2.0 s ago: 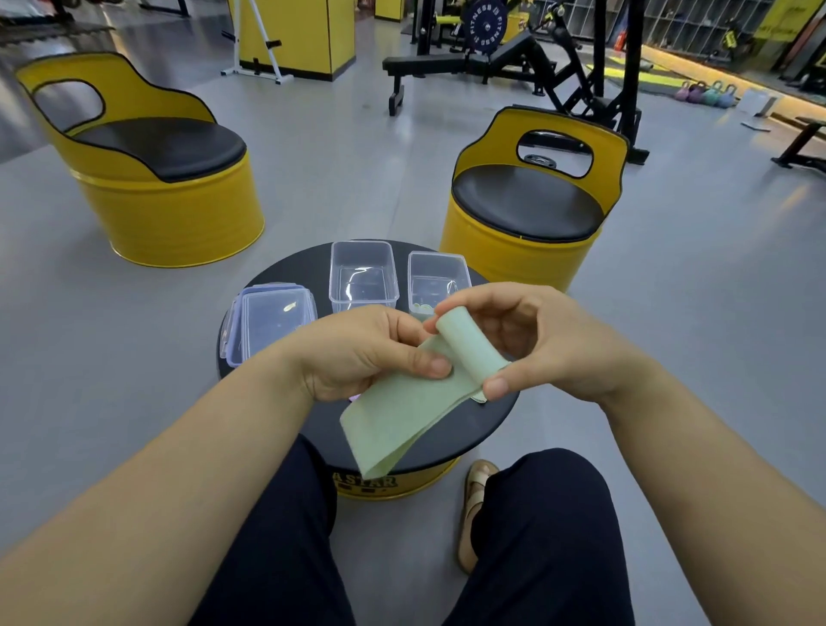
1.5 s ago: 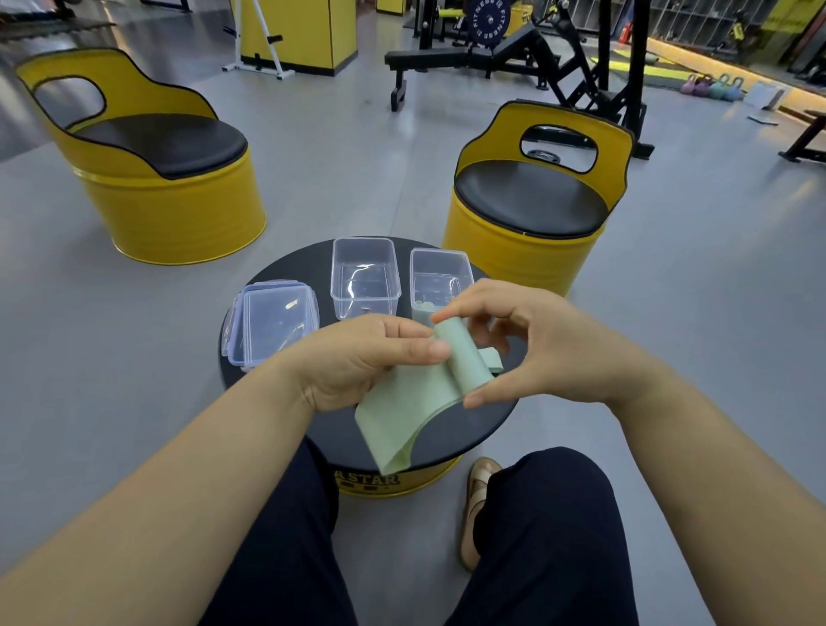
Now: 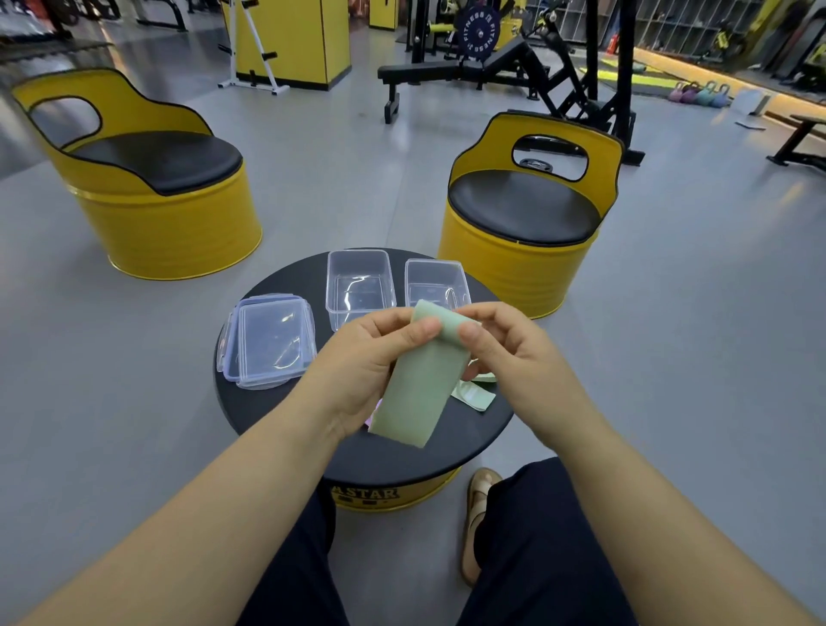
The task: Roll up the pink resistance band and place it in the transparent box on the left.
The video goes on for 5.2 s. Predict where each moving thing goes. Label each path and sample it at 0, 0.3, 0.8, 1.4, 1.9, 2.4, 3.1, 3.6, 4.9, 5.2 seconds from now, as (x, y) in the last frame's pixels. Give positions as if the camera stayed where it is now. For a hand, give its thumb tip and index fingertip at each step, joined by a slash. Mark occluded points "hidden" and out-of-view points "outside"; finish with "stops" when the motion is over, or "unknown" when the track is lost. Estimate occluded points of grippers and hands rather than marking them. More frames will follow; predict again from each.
light green resistance band: (423, 368) (441, 359) (451, 361) (440, 362) (434, 393) (434, 413) (439, 402) (436, 404) (451, 340) (454, 340)
left hand: (443, 329)/(449, 331) (440, 333)/(442, 310) (451, 342)/(446, 306) (457, 334)/(445, 317) (440, 374)/(463, 341) (452, 397)/(474, 383) (433, 410)/(461, 403) (452, 378)/(466, 395) (440, 343)/(445, 304) (439, 349)/(446, 305)
right hand: (459, 330)/(447, 319) (457, 320)/(451, 307) (465, 339)/(460, 299) (448, 354)/(460, 324) (450, 414)/(410, 323) (459, 444)/(415, 364) (472, 439)/(431, 354) (463, 426)/(430, 355) (456, 345)/(449, 322) (468, 316)/(459, 305)

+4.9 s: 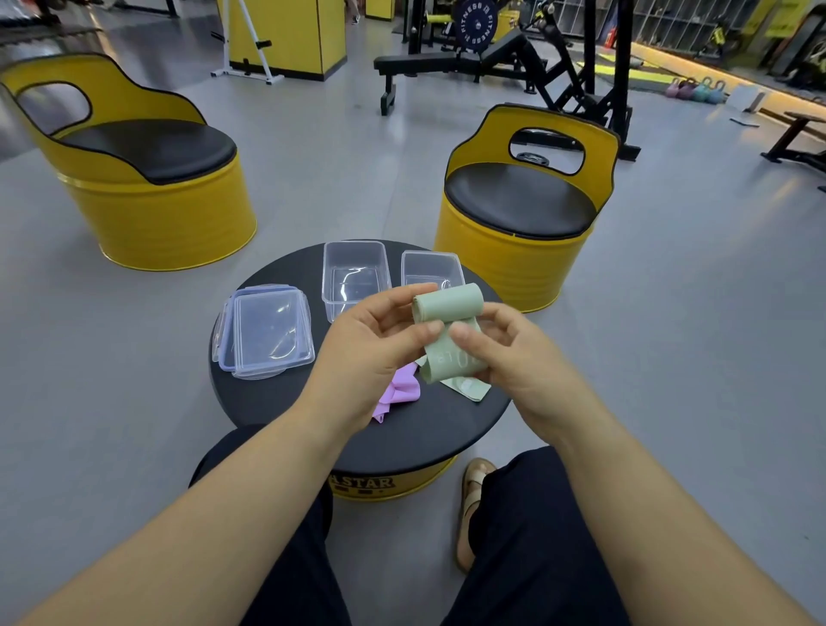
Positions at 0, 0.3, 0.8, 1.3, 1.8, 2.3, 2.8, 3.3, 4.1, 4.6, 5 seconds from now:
light green resistance band: (449, 325) (452, 326) (452, 330) (445, 328) (451, 336) (442, 339) (433, 350) (428, 329) (426, 334) (428, 333) (436, 330)
left hand: (438, 328)/(443, 290) (437, 335)/(445, 291) (442, 326)/(441, 310) (437, 341)/(436, 306) (448, 346)/(449, 323) (442, 359)/(440, 331) (436, 371)/(434, 340) (432, 330)/(436, 328) (428, 335)/(438, 339) (433, 340)/(436, 332) (442, 342)/(443, 325)
right hand: (455, 330)/(448, 308) (467, 301)/(458, 291) (466, 328)/(459, 295) (455, 336)/(451, 313) (459, 336)/(456, 315) (449, 362)/(449, 318) (436, 358)/(439, 336) (434, 325)/(433, 307) (412, 350)/(413, 316) (435, 322)/(429, 308) (438, 338)/(436, 323)

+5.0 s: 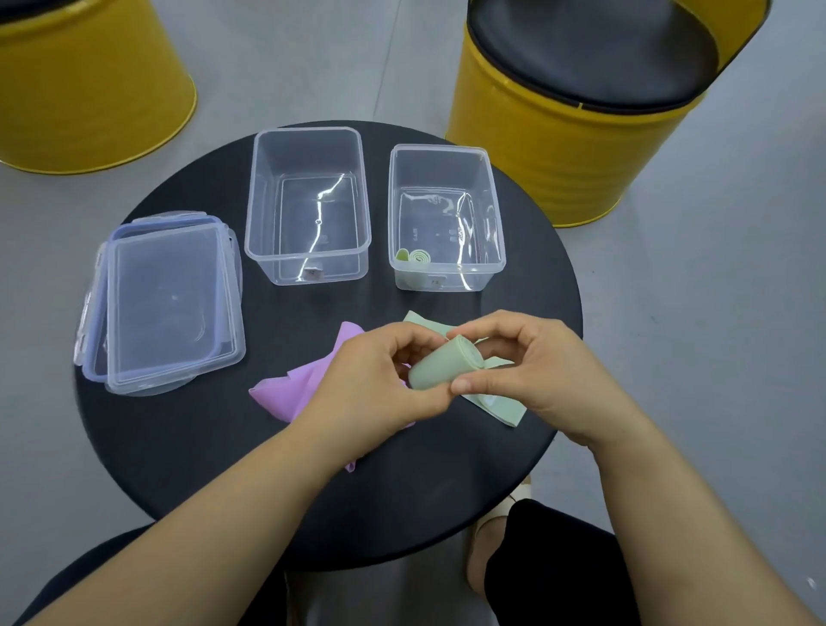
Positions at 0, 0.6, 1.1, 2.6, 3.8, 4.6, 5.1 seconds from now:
light green resistance band: (445, 364) (455, 267) (452, 244) (442, 261) (445, 260) stops
light green resistance band: (493, 401) (493, 401) (493, 401) (493, 401) (493, 401) (472, 373) (477, 338)
left hand: (457, 387)/(460, 355) (474, 284)/(467, 260) (405, 281)/(408, 267) (410, 260)/(413, 256) (402, 256)/(414, 246) (430, 348)/(434, 307) (429, 301)/(435, 310)
right hand: (448, 394)/(445, 342) (455, 279)/(455, 249) (452, 250)/(444, 228) (439, 270)/(440, 262) (441, 253)/(438, 257) (471, 362)/(476, 325) (530, 321)/(523, 338)

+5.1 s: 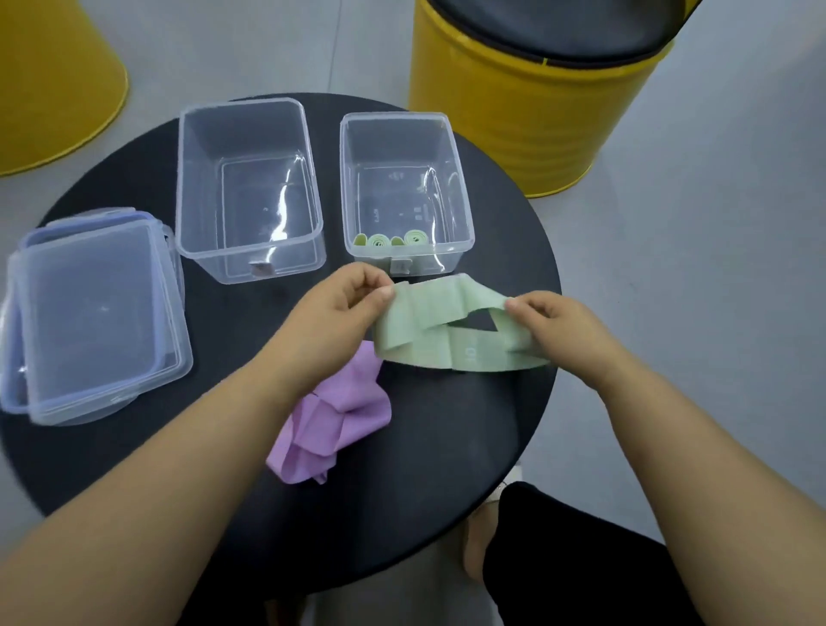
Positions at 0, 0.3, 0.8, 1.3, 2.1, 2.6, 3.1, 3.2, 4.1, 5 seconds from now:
light green resistance band: (452, 323) (400, 401) hidden hidden hidden hidden hidden hidden hidden hidden
left hand: (390, 288)/(397, 298) (412, 285)/(413, 305) unknown
right hand: (505, 300)/(500, 319) (561, 318)/(532, 337) unknown

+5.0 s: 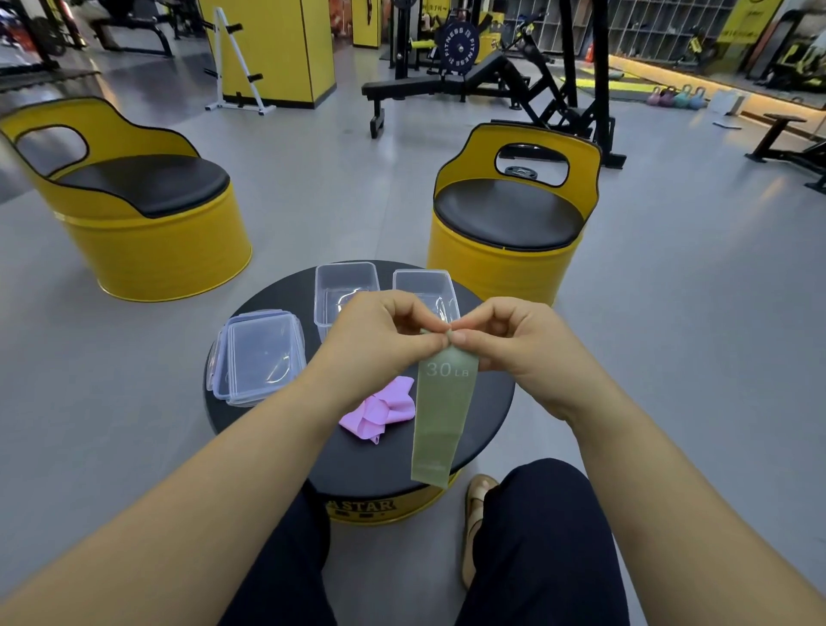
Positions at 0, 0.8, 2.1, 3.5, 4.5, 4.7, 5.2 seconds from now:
light green resistance band: (443, 403) (425, 398) (438, 395) (450, 394) (441, 397) (437, 389) (435, 396)
right hand: (448, 337)/(450, 334) (441, 335)/(439, 317) (449, 337)/(449, 319) (462, 340)/(458, 320) (456, 335)/(450, 305) (458, 327)/(443, 320) (453, 344)/(449, 323)

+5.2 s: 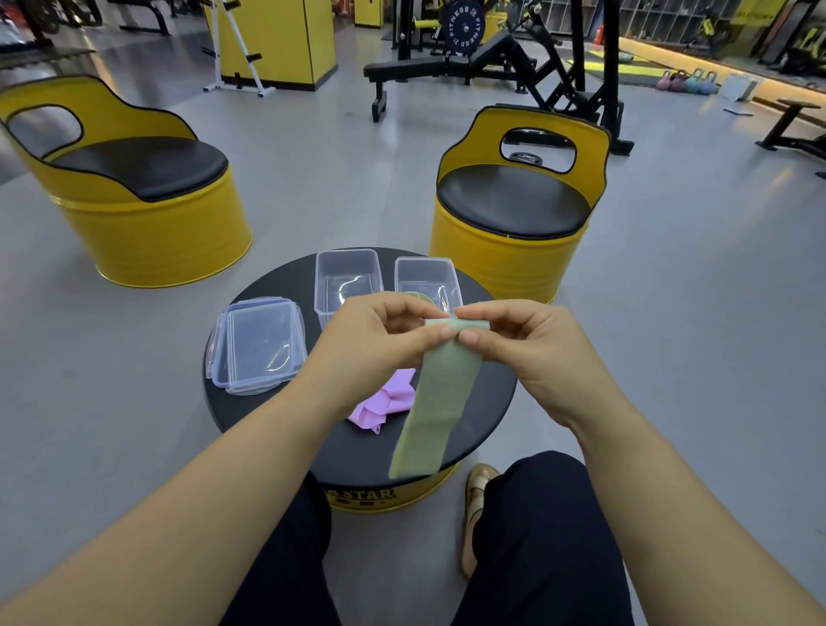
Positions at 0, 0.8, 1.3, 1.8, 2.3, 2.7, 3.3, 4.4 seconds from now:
light green resistance band: (440, 390) (451, 385) (432, 382) (450, 380) (437, 380) (435, 373) (413, 421) (431, 397)
left hand: (452, 329)/(450, 321) (447, 337)/(447, 313) (446, 334)/(449, 312) (456, 339)/(449, 310) (443, 340)/(444, 315) (445, 337)/(447, 326) (444, 383)/(461, 388) (456, 382)/(470, 364)
right hand: (459, 336)/(455, 313) (464, 327)/(452, 305) (458, 337)/(453, 301) (458, 330)/(455, 313) (459, 336)/(453, 310) (464, 339)/(451, 327) (444, 445)/(402, 356) (476, 409)/(437, 324)

